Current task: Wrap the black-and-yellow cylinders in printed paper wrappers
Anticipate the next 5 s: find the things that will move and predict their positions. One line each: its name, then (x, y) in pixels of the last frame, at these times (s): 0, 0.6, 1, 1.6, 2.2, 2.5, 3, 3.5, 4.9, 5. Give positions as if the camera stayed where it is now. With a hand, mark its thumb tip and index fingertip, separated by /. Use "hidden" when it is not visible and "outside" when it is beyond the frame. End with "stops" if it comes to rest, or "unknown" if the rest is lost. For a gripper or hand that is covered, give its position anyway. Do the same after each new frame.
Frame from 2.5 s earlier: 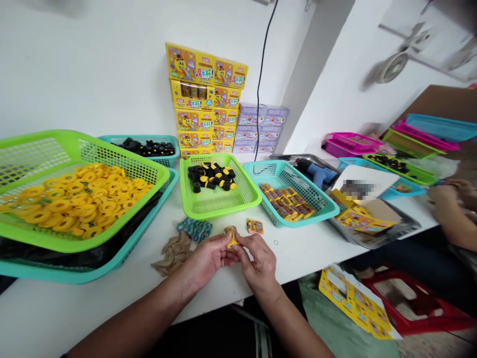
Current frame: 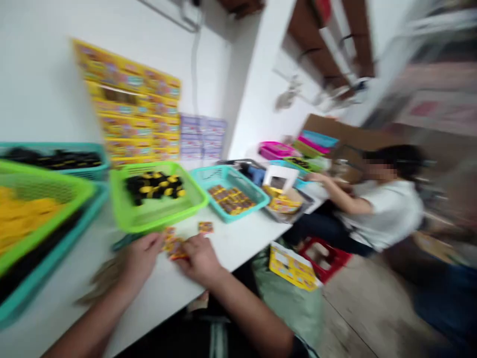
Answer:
black-and-yellow cylinder: hidden hidden hidden hidden (162, 193) (186, 226) (189, 231) (191, 235) (185, 242) (185, 242)
printed yellow paper wrapper: (168, 239) (171, 238) (173, 235) (165, 233) (164, 233) (170, 236) (172, 241) (176, 242) (175, 246) (175, 246)
left hand: (166, 236)/(163, 248) (166, 229)/(165, 244) (164, 229)/(167, 240) (166, 229)/(163, 237) (164, 228)/(162, 235) (173, 236)/(170, 239) (177, 241)/(169, 245) (176, 240)/(174, 244) (177, 236)/(179, 245) (178, 237)/(179, 246)
right hand: (174, 262)/(179, 254) (182, 244)/(183, 244) (189, 238)/(191, 232) (174, 196)/(177, 199) (166, 193)/(166, 194) (188, 220)/(186, 226) (188, 221)/(191, 229) (190, 224)/(194, 232) (185, 231)/(191, 239) (184, 231)/(191, 239)

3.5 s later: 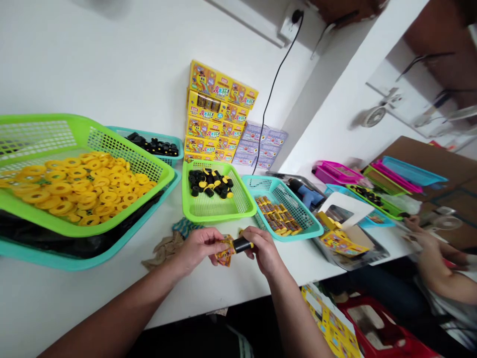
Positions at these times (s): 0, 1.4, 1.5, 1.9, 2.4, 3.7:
black-and-yellow cylinder: (242, 245) (235, 248) (234, 249) (230, 252) (229, 248) (229, 247)
left hand: (230, 245)/(225, 246) (230, 241)/(227, 249) (230, 241)/(227, 249) (231, 245)/(228, 253) (229, 242)/(231, 248) (225, 235)/(225, 244)
right hand: (244, 234)/(245, 243) (237, 238)/(239, 247) (237, 238)/(239, 248) (232, 243)/(231, 246) (230, 250)/(227, 239) (229, 252)/(231, 242)

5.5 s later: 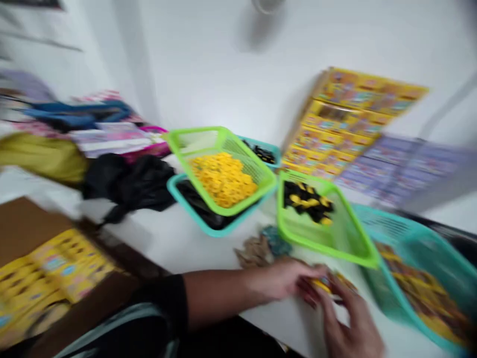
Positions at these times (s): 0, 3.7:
left hand: (333, 272)/(335, 286) (333, 284)/(313, 283)

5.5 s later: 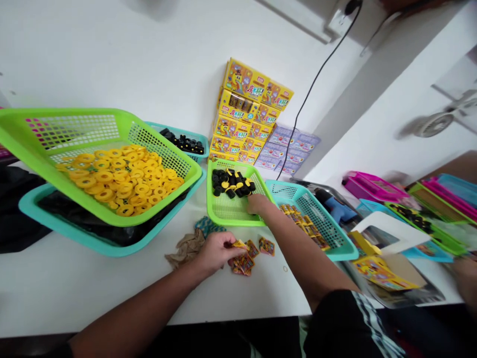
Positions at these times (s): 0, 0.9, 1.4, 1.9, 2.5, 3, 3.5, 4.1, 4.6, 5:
black-and-yellow cylinder: hidden (253, 244) (256, 248) (247, 257) (247, 255) (245, 260) (243, 248) (247, 249) (249, 252) (259, 250)
printed yellow paper wrapper: (238, 246) (242, 252) (247, 259) (243, 263) (240, 262) (237, 265) (242, 245) (247, 245) (249, 251) (257, 248)
left hand: (250, 250)/(235, 251) (252, 256)/(243, 257) (253, 257)/(244, 259) (248, 252)/(245, 252) (248, 252)/(244, 253) (246, 247)/(241, 253) (242, 233)/(245, 236) (243, 233)/(249, 240) (246, 245)/(251, 248) (257, 244)/(258, 249)
right hand: (245, 207)/(247, 201) (253, 247)/(251, 232) (252, 250)/(257, 242) (250, 250)/(247, 249) (248, 259)/(245, 245) (242, 261)/(242, 257) (242, 256)/(246, 241) (252, 258)/(251, 243) (256, 261)/(250, 251) (257, 261)/(260, 254)

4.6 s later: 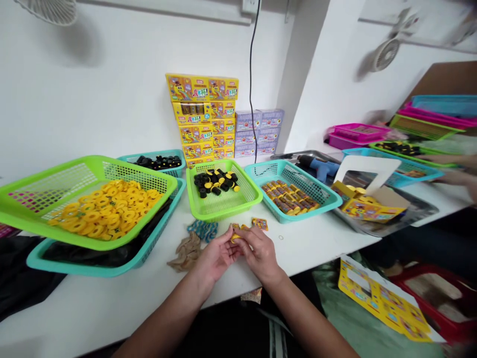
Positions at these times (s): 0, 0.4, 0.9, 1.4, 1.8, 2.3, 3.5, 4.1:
black-and-yellow cylinder: (235, 234) (243, 228) (285, 167) hidden hidden hidden hidden hidden
printed yellow paper wrapper: (235, 233) (241, 228) (285, 167) hidden hidden hidden hidden hidden
printed yellow paper wrapper: hidden hidden hidden hidden (237, 237) (236, 235) (237, 227) (239, 229)
left hand: (233, 229)/(237, 230) (239, 224)/(243, 228) (238, 232)/(233, 237) (235, 233)/(233, 237) (236, 231)/(235, 236) (235, 223)/(231, 230) (239, 223)/(237, 235) (242, 229)/(240, 234)
right hand: (240, 238)/(234, 232) (244, 239)/(245, 231) (287, 174)/(289, 173) (274, 175)/(276, 179) (239, 241)/(241, 235) (245, 231)/(242, 228) (211, 183)/(216, 183) (245, 217)/(248, 214)

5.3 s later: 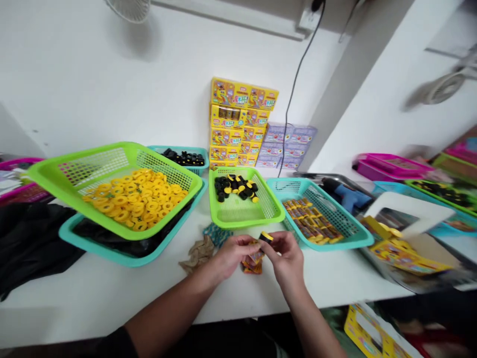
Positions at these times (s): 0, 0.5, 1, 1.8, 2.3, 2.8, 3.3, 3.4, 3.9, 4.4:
black-and-yellow cylinder: (265, 241) (267, 242) (267, 243) (268, 245) (269, 244) (269, 244) (270, 245) (277, 249) (264, 263) (271, 264)
printed yellow paper wrapper: (255, 250) (258, 255) (258, 255) (259, 257) (259, 258) (261, 257) (257, 254) (257, 252) (255, 250) (257, 253)
right hand: (262, 240)/(271, 238) (268, 239)/(276, 241) (265, 242)/(273, 244) (266, 245)/(274, 244) (268, 242)/(277, 243) (270, 242)/(281, 245) (271, 244)/(277, 239) (277, 243)/(276, 241) (259, 251)/(259, 245) (268, 251)/(267, 254)

